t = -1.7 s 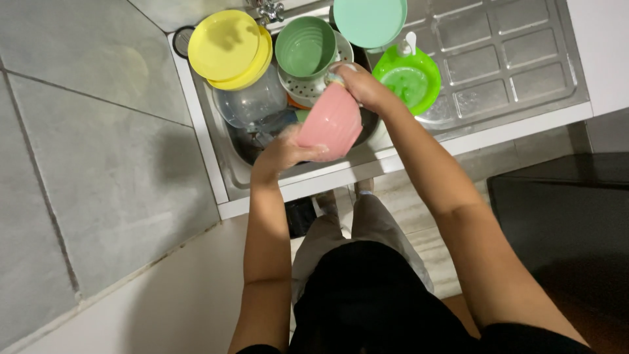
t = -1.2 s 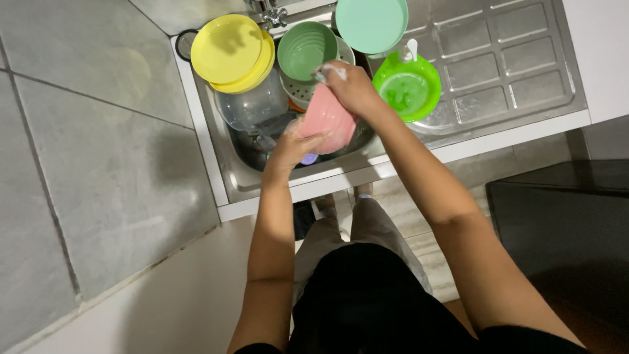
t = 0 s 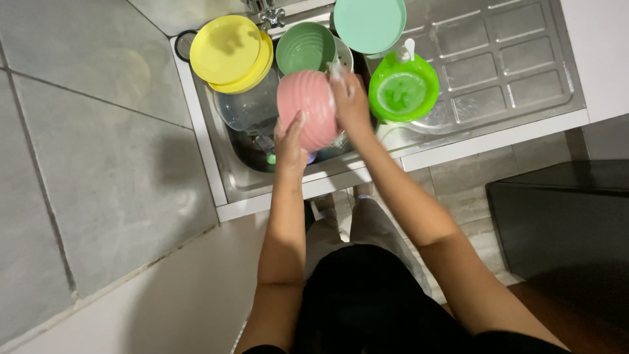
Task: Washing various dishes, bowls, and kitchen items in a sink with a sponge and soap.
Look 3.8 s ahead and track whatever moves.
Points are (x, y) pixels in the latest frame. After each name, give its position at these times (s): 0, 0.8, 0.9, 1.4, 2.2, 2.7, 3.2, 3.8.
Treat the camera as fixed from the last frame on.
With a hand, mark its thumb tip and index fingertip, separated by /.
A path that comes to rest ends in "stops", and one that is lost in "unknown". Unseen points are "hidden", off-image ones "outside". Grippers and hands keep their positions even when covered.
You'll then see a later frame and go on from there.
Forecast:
pink ribbed bowl: (308, 108) (297, 108) (303, 107) (299, 108) (301, 95) (325, 97) (379, 10) (395, 4)
green ribbed bowl: (306, 49) (306, 49) (306, 49) (306, 49) (306, 49) (306, 49) (306, 49) (317, 39)
soapy yellow-green sponge: (335, 72) (333, 104) (331, 93) (338, 104) (310, 121) (355, 125) (361, 76) (367, 19)
left hand: (303, 114)/(295, 102) (282, 108)/(279, 98) (287, 110)/(285, 100) (286, 108)/(281, 98) (273, 96)/(283, 87) (278, 108)/(299, 89) (335, 98)/(338, 92) (341, 61)/(336, 53)
right hand: (332, 79)/(324, 70) (332, 113)/(331, 96) (332, 105)/(331, 88) (340, 106)/(341, 91) (320, 133)/(311, 117) (361, 92)/(347, 79) (355, 37)/(355, 24) (361, 29)/(374, 3)

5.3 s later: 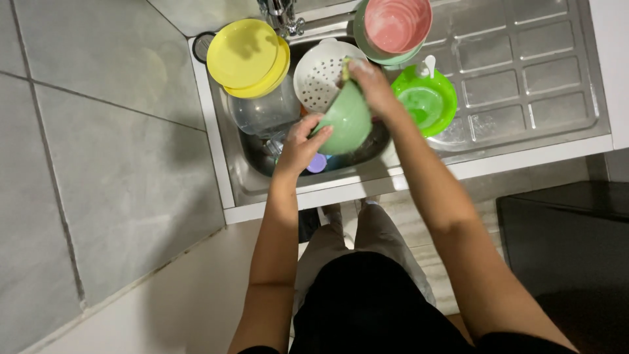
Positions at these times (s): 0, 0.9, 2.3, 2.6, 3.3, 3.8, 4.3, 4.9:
green ribbed bowl: (343, 120) (340, 121) (360, 102) (339, 133) (357, 92) (345, 125) (318, 97) (311, 115)
soapy yellow-green sponge: (348, 71) (340, 77) (319, 136) (341, 93) (319, 129) (338, 81) (345, 108) (336, 110)
left hand: (332, 128)/(329, 119) (337, 140)/(338, 123) (344, 136)/(339, 115) (341, 139)/(340, 117) (341, 132)/(339, 115) (340, 138)/(341, 119) (317, 111)/(311, 101) (305, 116)/(303, 108)
right hand: (349, 73)/(339, 73) (336, 91)/(331, 81) (317, 151)/(314, 139) (335, 106)/(328, 86) (321, 144)/(314, 132) (334, 100)/(330, 80) (343, 114)/(349, 89) (332, 121)/(328, 104)

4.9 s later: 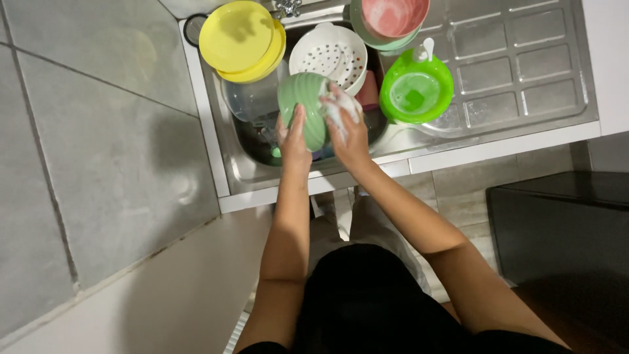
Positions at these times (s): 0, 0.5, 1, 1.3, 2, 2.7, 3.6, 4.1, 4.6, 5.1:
green ribbed bowl: (307, 108) (306, 99) (323, 101) (331, 109) (335, 105) (335, 106) (318, 102) (338, 94) (340, 91) (316, 84)
soapy yellow-green sponge: (332, 103) (315, 132) (367, 69) (339, 130) (405, 87) (333, 91) (329, 91) (323, 117) (343, 77) (326, 113)
left hand: (300, 110)/(299, 101) (283, 104)/(282, 101) (274, 104)/(299, 91) (287, 96)/(316, 99) (312, 117)/(300, 98) (308, 104)/(299, 92) (284, 104)/(282, 93) (306, 104)/(296, 93) (311, 96)/(301, 84) (283, 96)/(272, 83)
right hand: (328, 114)/(325, 97) (309, 144)/(305, 129) (358, 67)/(345, 73) (331, 133)/(339, 119) (399, 98)/(405, 82) (336, 101)/(331, 83) (330, 115)/(325, 101) (333, 119)/(322, 101) (346, 104)/(338, 96) (337, 126)/(319, 115)

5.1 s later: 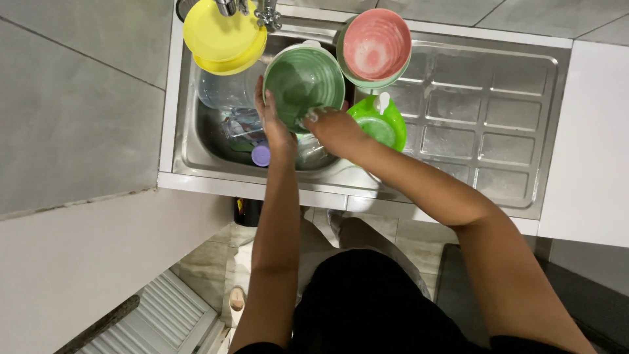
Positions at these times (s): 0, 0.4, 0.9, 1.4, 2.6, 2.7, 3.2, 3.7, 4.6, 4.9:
green ribbed bowl: (304, 88) (308, 92) (313, 94) (295, 96) (317, 95) (306, 88) (309, 99) (320, 98) (383, 30) (383, 28)
soapy yellow-green sponge: (309, 119) (313, 116) (297, 129) (302, 120) (286, 120) (284, 122) (317, 95) (297, 115) (356, 45) (297, 51)
left hand: (267, 91)/(262, 76) (277, 94)/(270, 83) (275, 102)/(274, 99) (260, 100)/(260, 93) (275, 93)/(281, 87) (273, 92)/(273, 80) (274, 91)/(278, 85) (284, 90)/(290, 95) (300, 74)/(315, 67) (254, 35)/(248, 22)
right hand: (316, 134)/(301, 119) (325, 133)/(311, 118) (301, 142)/(293, 122) (313, 135)/(295, 127) (291, 136)/(282, 114) (294, 135)/(284, 113) (308, 120)/(305, 100) (290, 123)/(291, 101) (358, 42)/(371, 20) (293, 65)/(294, 38)

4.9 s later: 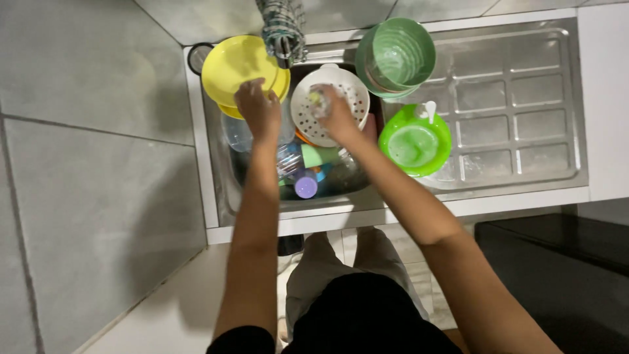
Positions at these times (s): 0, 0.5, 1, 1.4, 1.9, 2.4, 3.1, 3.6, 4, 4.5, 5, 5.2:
yellow plastic plate: (239, 70) (250, 69) (343, 125) (350, 142) (340, 149) (335, 134) (362, 127) (348, 146) (354, 143) (330, 121) (367, 138) (348, 136)
soapy yellow-green sponge: (317, 100) (342, 115) (412, 134) (337, 139) (335, 126) (366, 128) (330, 148) (349, 116) (336, 130) (348, 153) (328, 146) (385, 107)
left hand: (268, 91)/(261, 80) (274, 89)/(272, 82) (330, 153)/(327, 152) (330, 156)/(331, 144) (336, 167)/(329, 146) (321, 154)/(311, 141) (342, 162)/(337, 152) (332, 159)/(324, 141) (334, 161)/(333, 148) (305, 149)/(296, 138) (340, 161)/(340, 144) (338, 155)/(326, 137)
right hand: (316, 114)/(313, 89) (340, 127)/(344, 106) (401, 149)/(406, 125) (331, 150)/(330, 132) (324, 149)/(320, 128) (353, 135)/(364, 110) (320, 151)/(325, 140) (352, 116)/(351, 109) (330, 144)/(328, 128) (337, 159)/(344, 138) (323, 155)/(327, 138) (361, 110)/(369, 94)

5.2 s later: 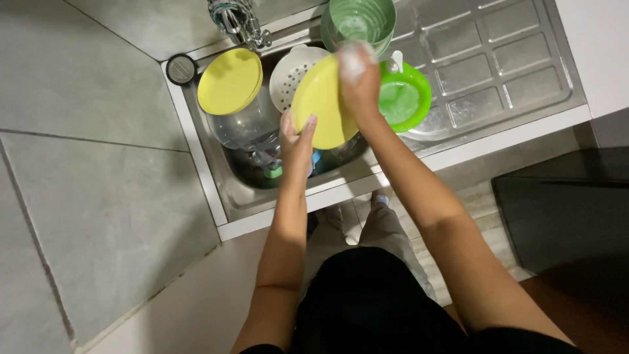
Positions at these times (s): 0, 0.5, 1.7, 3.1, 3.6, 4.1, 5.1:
yellow plastic plate: (325, 101) (318, 85) (333, 106) (324, 90) (319, 99) (310, 105) (324, 87)
soapy yellow-green sponge: (351, 59) (371, 73) (342, 102) (315, 136) (329, 141) (334, 141) (317, 138)
left hand: (317, 119)/(304, 105) (292, 112)/(283, 98) (295, 110)/(291, 101) (287, 109)/(292, 102) (288, 113)/(301, 112) (271, 113)/(289, 105) (285, 115)/(304, 110)
right hand: (328, 66)/(333, 50) (359, 71)/(375, 52) (347, 107)/(347, 87) (321, 150)/(307, 125) (338, 151)/(323, 138) (339, 151)/(324, 142) (321, 150)/(308, 131)

